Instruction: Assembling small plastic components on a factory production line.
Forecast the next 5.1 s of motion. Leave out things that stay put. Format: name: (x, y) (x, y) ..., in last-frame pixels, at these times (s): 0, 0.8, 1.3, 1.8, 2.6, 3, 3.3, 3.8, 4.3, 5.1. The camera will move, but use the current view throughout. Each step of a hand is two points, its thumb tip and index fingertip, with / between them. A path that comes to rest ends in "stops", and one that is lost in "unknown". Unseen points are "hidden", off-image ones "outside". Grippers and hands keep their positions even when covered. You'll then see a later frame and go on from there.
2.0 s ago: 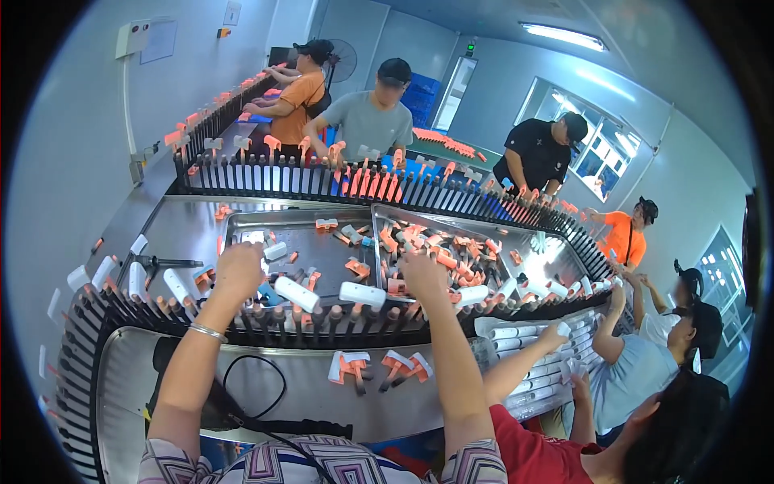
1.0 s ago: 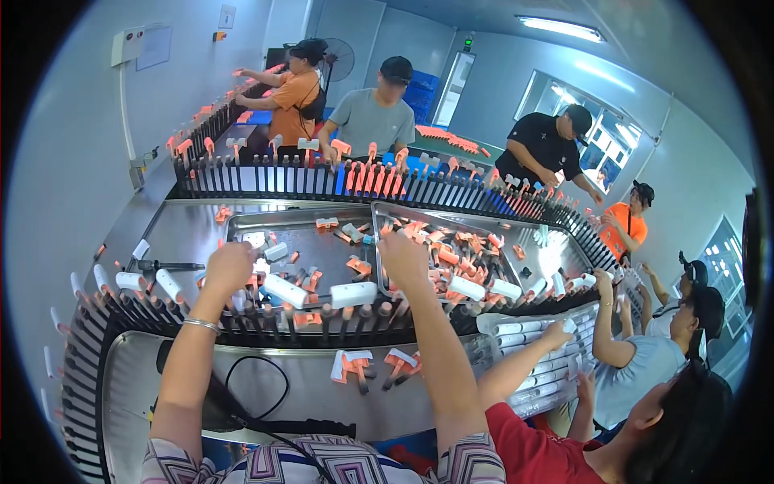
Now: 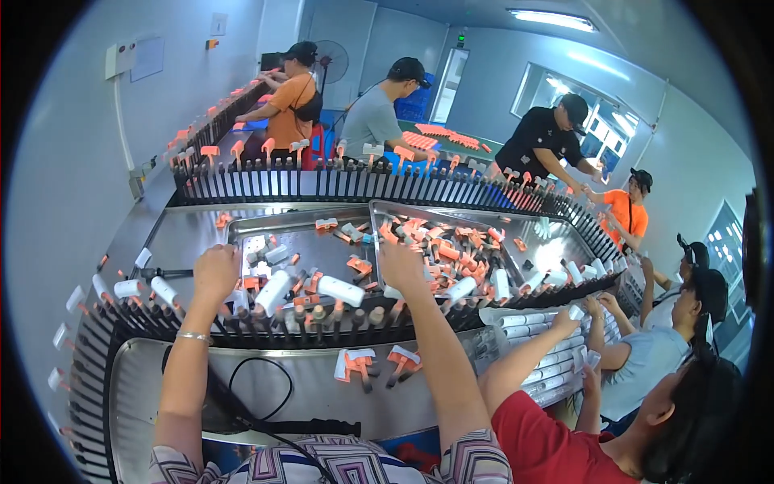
left hand: (240, 251)/(231, 259) (260, 260)/(252, 266) (314, 260)/(303, 264) (248, 253)/(238, 258) (271, 263)/(262, 267) (313, 235)/(311, 229) (299, 271)/(291, 276) (290, 248)/(287, 239) (299, 267)/(287, 271) (316, 271)/(312, 272)
right hand: (380, 251)/(383, 254) (354, 247)/(356, 245) (341, 266)/(345, 268) (383, 248)/(389, 249) (375, 229)/(377, 229) (347, 258)/(350, 259) (331, 251)/(331, 247) (362, 258)/(364, 259) (364, 239)/(363, 234) (360, 248)/(362, 247)

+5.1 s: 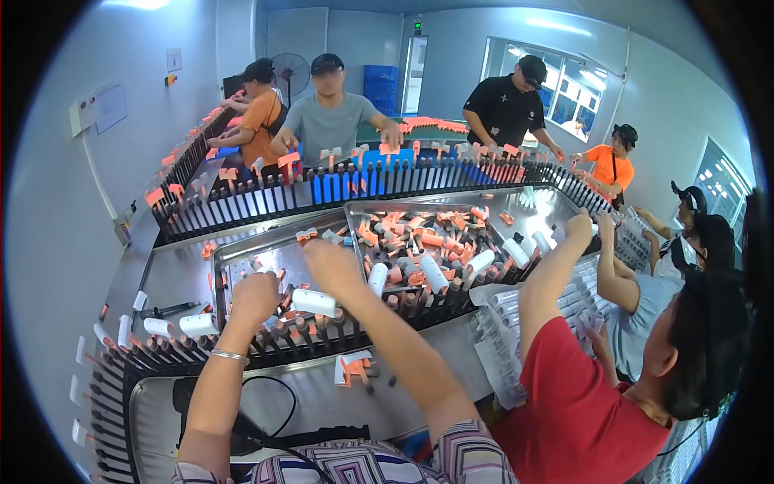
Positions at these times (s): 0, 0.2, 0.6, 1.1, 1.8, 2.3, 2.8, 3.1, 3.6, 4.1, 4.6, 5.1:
left hand: (271, 287)/(269, 288) (248, 281)/(247, 283) (308, 265)/(304, 262) (254, 283)/(246, 280) (291, 282)/(281, 282) (302, 253)/(295, 242) (271, 282)/(264, 282) (258, 265)/(251, 257) (292, 282)/(285, 283) (282, 255)/(279, 244) (273, 280)/(271, 282) (333, 261)/(331, 254)
right hand: (308, 257)/(311, 254) (353, 235)/(354, 232) (333, 257)/(334, 259) (366, 236)/(366, 234) (353, 249)/(354, 248) (358, 256)/(358, 254) (354, 229)/(354, 227) (368, 253)/(369, 250) (325, 253)/(329, 252) (357, 255)/(360, 255) (360, 232)/(363, 231) (360, 261)/(360, 261)

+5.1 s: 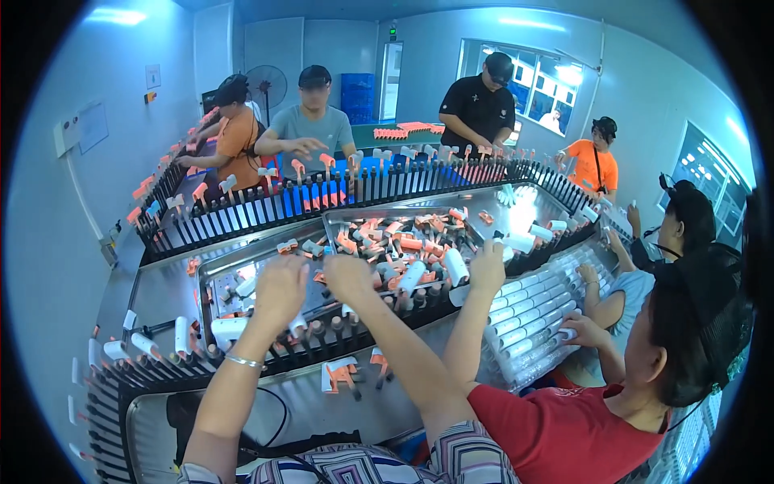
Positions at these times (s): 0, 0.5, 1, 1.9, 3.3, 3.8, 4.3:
left hand: (303, 271)/(300, 264) (257, 291)/(252, 288) (301, 284)/(292, 298) (313, 280)/(303, 280) (265, 271)/(257, 264) (299, 283)/(292, 285) (301, 255)/(297, 244)
right hand: (331, 270)/(332, 269) (377, 250)/(379, 251) (306, 273)/(311, 273) (318, 264)/(321, 264) (372, 252)/(379, 254) (334, 251)/(335, 251) (393, 247)/(397, 247)

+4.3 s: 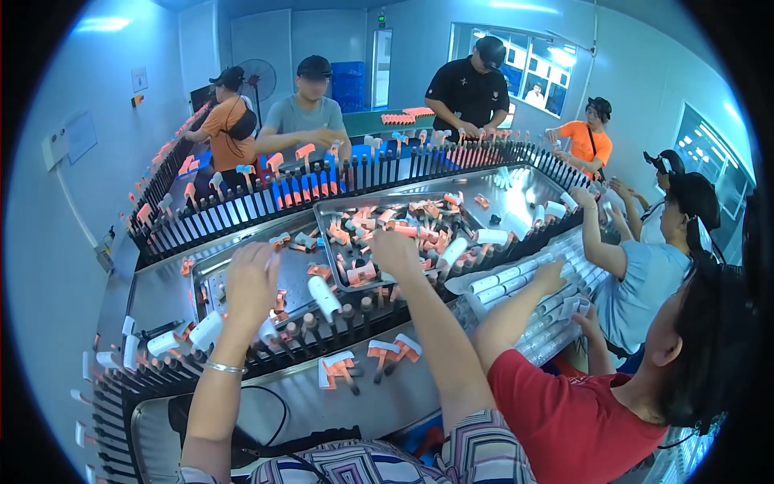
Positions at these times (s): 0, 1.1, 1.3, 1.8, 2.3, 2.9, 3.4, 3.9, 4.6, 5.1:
left hand: (273, 260)/(269, 250) (316, 267)/(312, 259) (306, 291)/(299, 290) (286, 274)/(283, 263) (297, 289)/(292, 291) (316, 254)/(311, 254) (279, 289)/(274, 293) (316, 261)/(310, 259) (280, 266)/(274, 258) (304, 285)/(295, 292)
right hand: (374, 244)/(379, 244) (343, 256)/(350, 260) (326, 255)/(331, 254) (374, 248)/(374, 250) (353, 229)/(353, 228) (357, 254)/(361, 254) (377, 209)/(382, 213) (333, 258)/(338, 257) (385, 243)/(389, 246) (343, 239)/(349, 241)

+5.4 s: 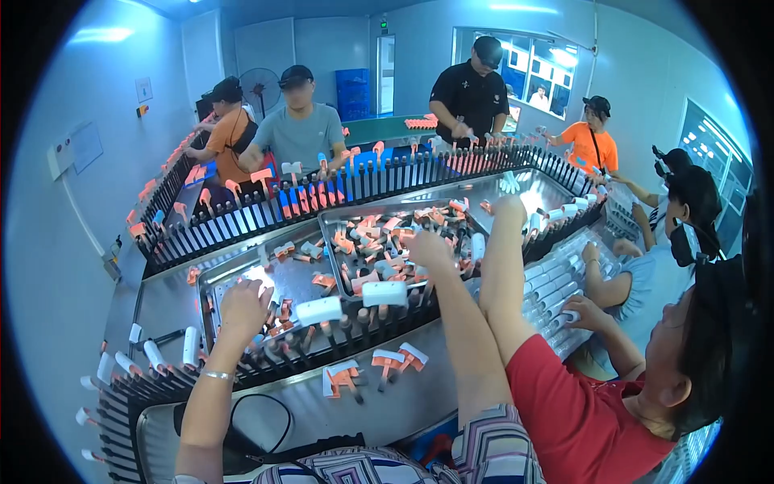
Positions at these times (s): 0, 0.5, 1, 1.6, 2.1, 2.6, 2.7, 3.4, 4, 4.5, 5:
left hand: (268, 291)/(260, 288) (338, 277)/(329, 286) (266, 296)/(262, 309) (241, 273)/(239, 262) (309, 285)/(299, 295) (282, 270)/(277, 261) (309, 262)/(306, 251) (261, 280)/(254, 273) (302, 281)/(295, 290) (324, 247)/(320, 241) (293, 278)/(286, 280)
right hand: (408, 249)/(413, 247) (338, 259)/(342, 259) (344, 263)/(347, 262) (379, 241)/(389, 240) (333, 240)/(335, 242) (368, 249)/(374, 251) (360, 256)/(363, 258) (371, 238)/(379, 243) (363, 202)/(369, 204) (361, 250)/(365, 253) (411, 192)/(417, 193)

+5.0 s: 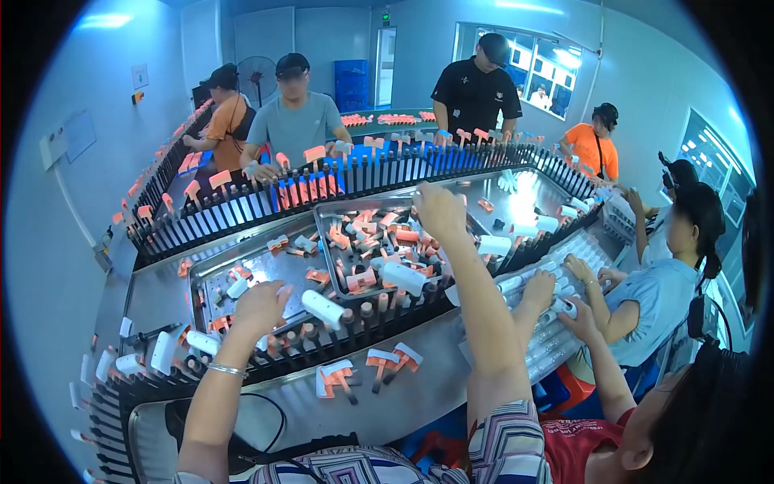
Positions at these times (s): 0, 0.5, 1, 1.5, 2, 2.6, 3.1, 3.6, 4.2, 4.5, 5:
left hand: (290, 289)/(282, 289) (338, 249)/(334, 239) (303, 300)/(295, 295) (341, 260)/(334, 259) (299, 295)/(293, 298) (351, 302)/(335, 306) (282, 297)/(274, 287) (341, 291)/(329, 299) (322, 271)/(318, 258) (352, 293)/(338, 299) (297, 290)/(288, 275)
right hand: (416, 197)/(422, 197) (373, 253)/(382, 255) (413, 208)/(421, 209) (352, 256)/(358, 258) (436, 217)/(442, 217) (361, 259)/(365, 260) (425, 250)/(431, 250) (361, 260)/(369, 258) (392, 256)/(394, 259) (363, 260)/(369, 258) (410, 243)/(412, 242)

